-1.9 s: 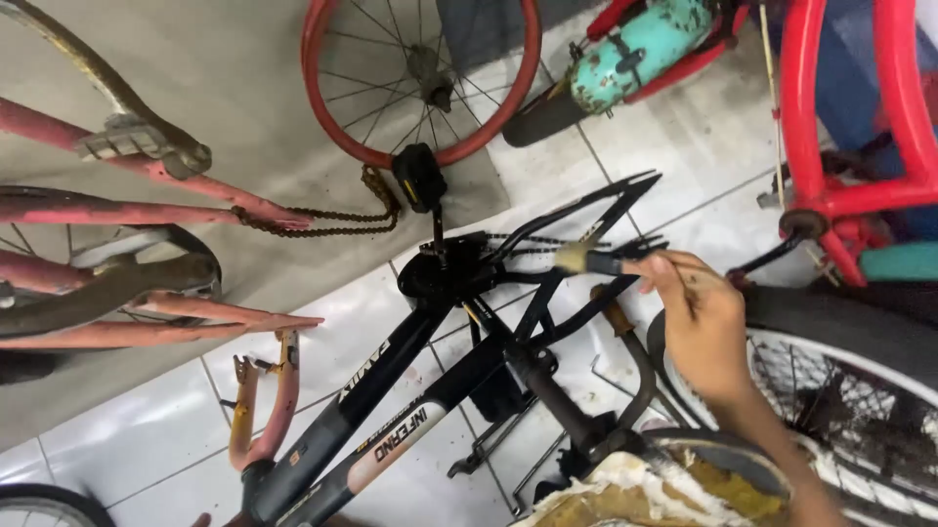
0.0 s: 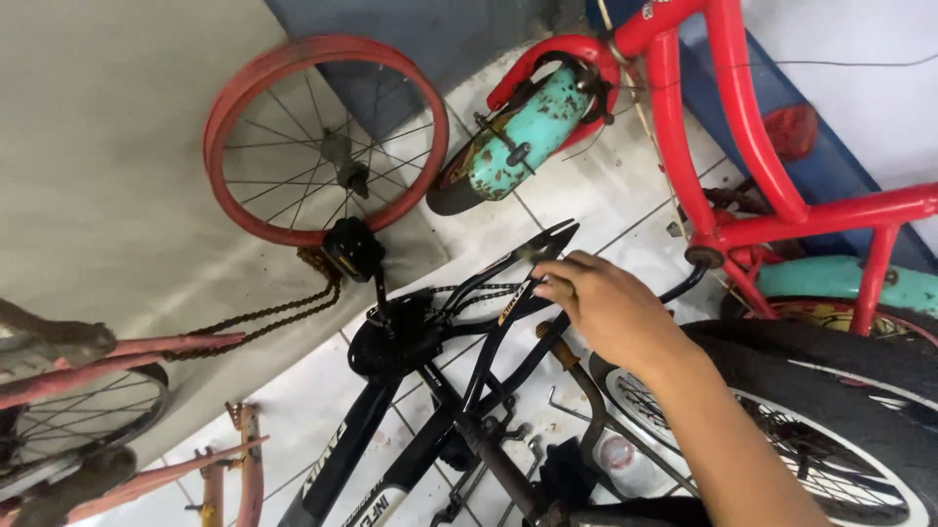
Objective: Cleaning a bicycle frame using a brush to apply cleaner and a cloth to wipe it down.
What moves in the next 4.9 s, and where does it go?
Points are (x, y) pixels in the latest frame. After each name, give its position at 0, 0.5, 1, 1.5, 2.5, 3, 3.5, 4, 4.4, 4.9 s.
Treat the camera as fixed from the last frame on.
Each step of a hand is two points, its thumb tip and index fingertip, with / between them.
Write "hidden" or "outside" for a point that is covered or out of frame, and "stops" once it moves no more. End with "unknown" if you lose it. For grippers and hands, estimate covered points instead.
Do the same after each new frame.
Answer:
wooden-handled paintbrush: (545, 266) (543, 237) (510, 243) (445, 299) (435, 296) (442, 288) (527, 237) (537, 246) (508, 270) (491, 276)
right hand: (545, 278)/(540, 266) (535, 270)/(535, 252) (502, 266)/(504, 257) (442, 304)/(445, 298) (429, 306)/(428, 302) (440, 296)/(440, 292) (527, 257)/(522, 245) (541, 260)/(535, 247) (516, 280)/(508, 265) (492, 292)/(489, 277)

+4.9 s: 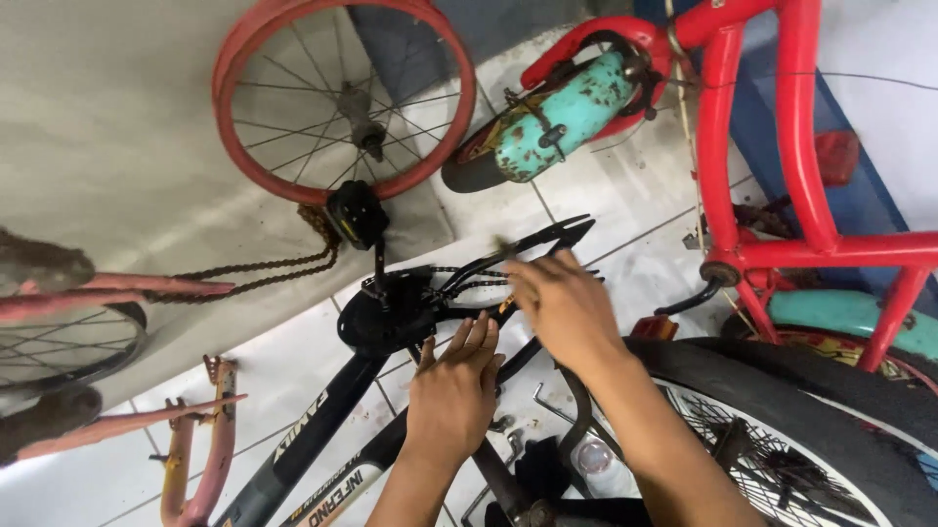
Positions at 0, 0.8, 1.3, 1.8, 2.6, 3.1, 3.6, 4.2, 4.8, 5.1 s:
wooden-handled paintbrush: (516, 266) (534, 278) (573, 267) (531, 342) (493, 442) (443, 440) (356, 455) (303, 526) outside outside
left hand: (496, 359)/(492, 326) (485, 402)/(472, 370) (486, 403)/(475, 376) (462, 427)/(452, 393) (407, 503)/(394, 460) outside outside outside outside outside
right hand: (516, 283)/(513, 267) (533, 290)/(526, 278) (564, 278)/(563, 264) (533, 353)/(525, 339) (497, 466)/(492, 438) (434, 496)/(439, 456) (344, 489)/(347, 453) outside outside outside

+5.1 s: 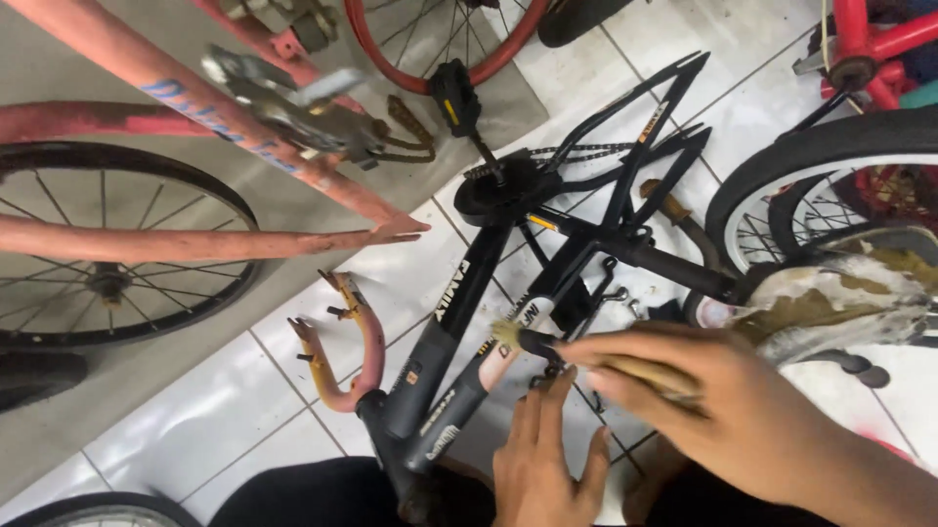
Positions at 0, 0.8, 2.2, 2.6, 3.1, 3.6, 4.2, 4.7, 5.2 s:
wooden-handled paintbrush: (586, 359) (796, 461) (792, 345) (791, 326) (786, 324) (800, 320) stops
black cloth: (668, 313) (668, 313) (755, 356) (763, 361) (757, 363) (698, 384) (674, 377) (689, 378) (701, 402)
left hand: (600, 436)/(566, 374) (734, 501)/(730, 475) (824, 381)/(818, 357) (850, 364)/(840, 342) (845, 364)/(825, 344) (717, 387)/(706, 381) (677, 384)/(668, 360) (711, 389)/(687, 355) (730, 392)/(712, 379)
right hand: (604, 390)/(573, 360) (934, 495)/(897, 493) (877, 344)/(881, 347) (880, 328)/(873, 323) (876, 349)/(893, 330) (747, 380)/(766, 376) (713, 375)/(720, 358) (743, 398)/(746, 365) (743, 398)/(717, 379)

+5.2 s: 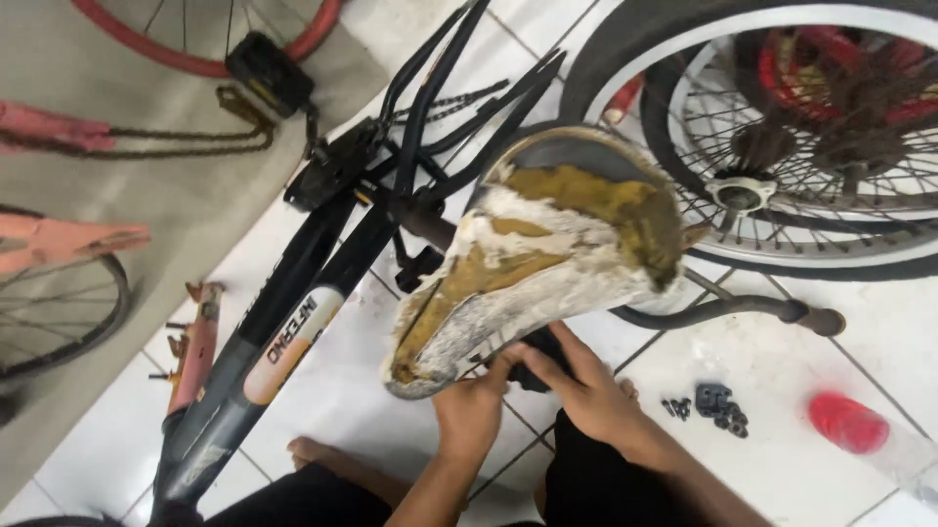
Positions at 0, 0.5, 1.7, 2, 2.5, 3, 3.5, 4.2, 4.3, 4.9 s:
black cloth: (536, 360) (353, 399) (216, 405) (238, 359) (243, 359) (192, 413) (170, 457) (113, 525) (134, 514) (175, 451)
left hand: (511, 352)/(496, 340) (378, 457)/(353, 409) outside (145, 518)/outside (158, 512)/outside outside outside/(85, 517) outside/(69, 506) outside/(84, 505) (163, 517)/(152, 482)
right hand: (532, 355)/(531, 336) (361, 428)/(344, 382) (244, 445)/(197, 405) (260, 386)/(215, 352) (257, 376)/(220, 346) (211, 434)/(161, 400) (189, 480)/(143, 454) outside/(85, 508) outside/(106, 513) (215, 470)/(162, 449)

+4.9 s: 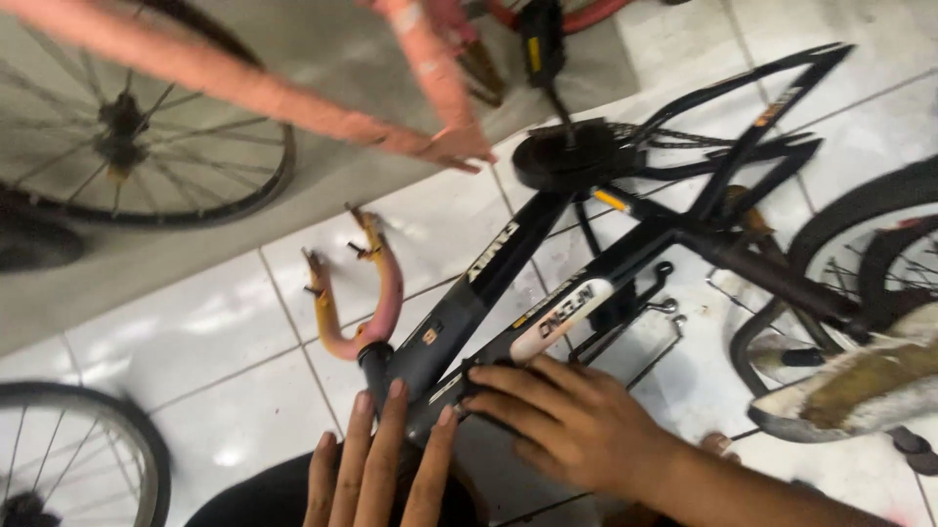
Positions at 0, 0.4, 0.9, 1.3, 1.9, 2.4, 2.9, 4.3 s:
black cloth: (481, 392) (624, 294) (698, 251) (679, 270) (699, 237) (636, 288) (627, 317) (464, 419)
left hand: (434, 456)/(446, 416) (431, 437)/(443, 406) (417, 418)/(426, 389) (405, 416)/(417, 389) (434, 412)/(440, 386) (431, 412)/(433, 384) (446, 407)/(448, 380) (391, 487)/(375, 427)
right hand: (517, 429)/(481, 386) (622, 322)/(602, 273) (692, 276)/(696, 220) (679, 277)/(677, 233) (692, 254)/(694, 208) (627, 280)/(617, 255) (622, 315)/(610, 275) (451, 430)/(421, 401)

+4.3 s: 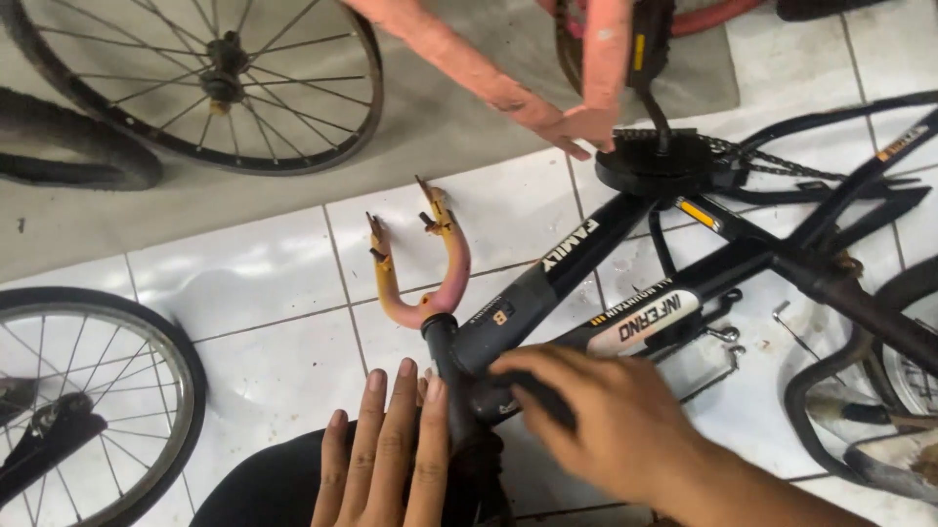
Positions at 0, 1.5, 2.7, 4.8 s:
black cloth: (539, 395) (461, 354) (447, 293) (448, 210)
left hand: (448, 450)/(443, 389) (581, 429)/(573, 406) (585, 415)/(577, 411) unknown
right hand: (524, 404)/(498, 370) (445, 380)/(436, 365) (466, 297)/(427, 285) (453, 203)/(442, 205)

